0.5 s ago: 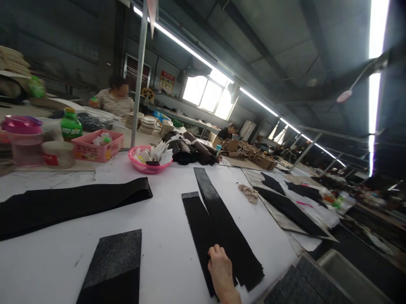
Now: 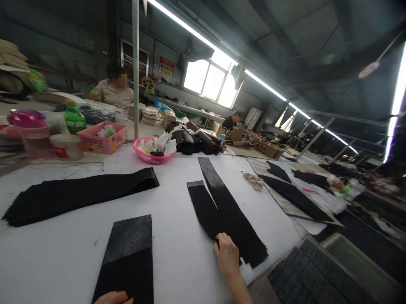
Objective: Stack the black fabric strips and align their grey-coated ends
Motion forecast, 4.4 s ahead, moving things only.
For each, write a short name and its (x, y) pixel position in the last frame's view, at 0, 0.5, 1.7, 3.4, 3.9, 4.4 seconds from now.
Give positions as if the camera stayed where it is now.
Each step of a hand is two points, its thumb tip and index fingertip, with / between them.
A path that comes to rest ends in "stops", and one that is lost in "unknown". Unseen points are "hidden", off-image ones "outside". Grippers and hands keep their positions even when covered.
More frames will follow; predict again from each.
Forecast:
black fabric strip with narrow grey end: hidden (203, 235) (206, 232) hidden (175, 287) outside
stack of black strips with narrow grey ends: (208, 215) (206, 241) (198, 234) stops
right hand: (221, 243)/(216, 241) (213, 266)/(209, 270) (240, 274)/(234, 276) (188, 203)/(190, 199) (195, 223)/(183, 229) (155, 257)/(149, 253)

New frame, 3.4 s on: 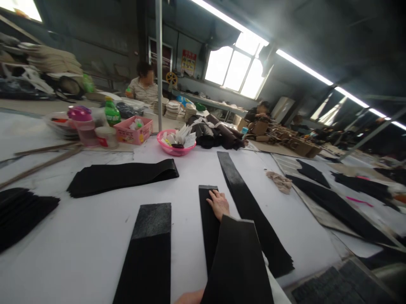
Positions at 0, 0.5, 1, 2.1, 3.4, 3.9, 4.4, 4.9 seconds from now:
black fabric strip with narrow grey end: hidden (191, 279) (157, 301) (143, 287) (146, 276) stops
right hand: (207, 197)/(209, 193) (213, 220)/(200, 223) (173, 247)/(169, 241) (166, 242)/(172, 251) (168, 235)/(171, 245) stops

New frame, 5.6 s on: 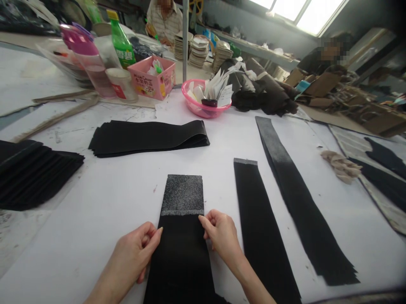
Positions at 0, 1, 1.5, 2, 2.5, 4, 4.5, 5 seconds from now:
black fabric strip with narrow grey end: (181, 263) (180, 270) (182, 274) (180, 279) (179, 284) (179, 280) stops
left hand: (166, 229)/(155, 247) (160, 231)/(153, 244) (164, 234)/(180, 219) (164, 232)/(181, 218) (162, 234)/(178, 222) (167, 217)/(177, 206) (169, 217)/(171, 216) (165, 218)/(173, 211)
right hand: (203, 216)/(205, 229) (202, 216)/(205, 228) (203, 217)/(205, 227) (195, 227)/(190, 223) (198, 221)/(196, 219) (188, 213)/(182, 212) stops

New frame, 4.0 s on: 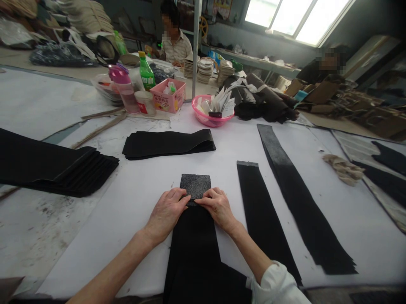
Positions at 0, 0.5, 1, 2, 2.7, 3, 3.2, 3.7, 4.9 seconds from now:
left hand: (184, 205)/(192, 197) (185, 205)/(187, 205) (182, 206)/(188, 201) (184, 209)/(190, 202) (184, 209)/(189, 203) (184, 207)/(188, 203) (183, 208)/(189, 203) (177, 211)/(183, 206) (184, 211)/(194, 202)
right hand: (200, 203)/(196, 202) (201, 202)/(195, 203) (202, 204)/(194, 202) (201, 205)/(191, 200) (199, 207)/(192, 202) (200, 207)/(192, 202) (200, 207)/(191, 202) (199, 207)/(191, 202) (210, 205)/(203, 203)

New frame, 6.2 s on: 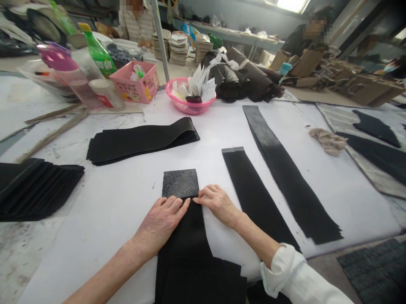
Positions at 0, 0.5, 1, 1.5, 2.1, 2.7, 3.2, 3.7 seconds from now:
black fabric strip with narrow grey end: (186, 247) (185, 247) (184, 246) (185, 247) (184, 248) (183, 252) (184, 256) (181, 264)
left hand: (176, 210)/(188, 199) (180, 209)/(193, 198) (182, 209)/(194, 199) (182, 209)/(195, 199) (174, 212)/(185, 200) (154, 219)/(167, 206) (154, 222)/(165, 211) (165, 219)/(164, 208)
right hand: (199, 203)/(194, 201) (199, 200)/(197, 201) (203, 203)/(197, 201) (207, 199)/(198, 199) (204, 205)/(195, 198) (206, 205)/(195, 199) (189, 205)/(191, 202) (189, 210)/(191, 212)

